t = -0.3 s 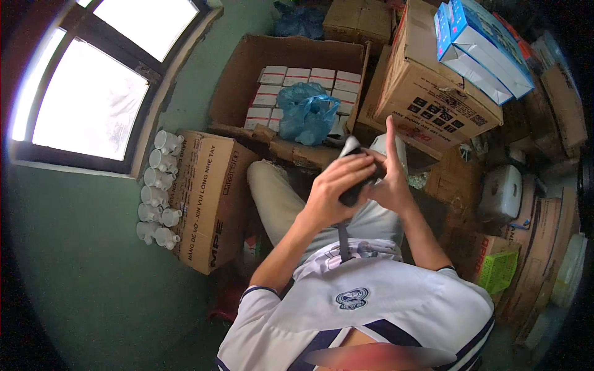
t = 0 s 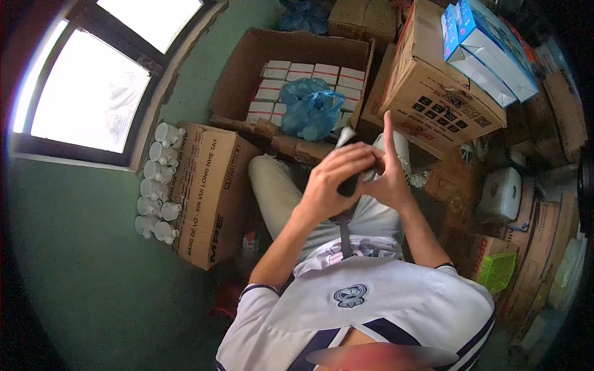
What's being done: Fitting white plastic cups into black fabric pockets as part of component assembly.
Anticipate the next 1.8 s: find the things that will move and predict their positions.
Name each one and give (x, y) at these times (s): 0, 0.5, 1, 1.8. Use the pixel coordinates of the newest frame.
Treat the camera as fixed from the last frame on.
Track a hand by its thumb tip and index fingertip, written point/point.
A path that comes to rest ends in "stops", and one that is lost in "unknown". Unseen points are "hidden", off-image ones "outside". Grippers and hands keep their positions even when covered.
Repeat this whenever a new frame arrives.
white plastic cup: (351, 141) (353, 143) (351, 140) (371, 146)
left hand: (355, 181)/(368, 163) (360, 175)/(366, 157) (354, 170)/(365, 154) (352, 194)/(367, 179)
right hand: (349, 183)/(387, 116) (390, 133)/(356, 131) (384, 136)/(353, 128) (385, 130)/(363, 119)

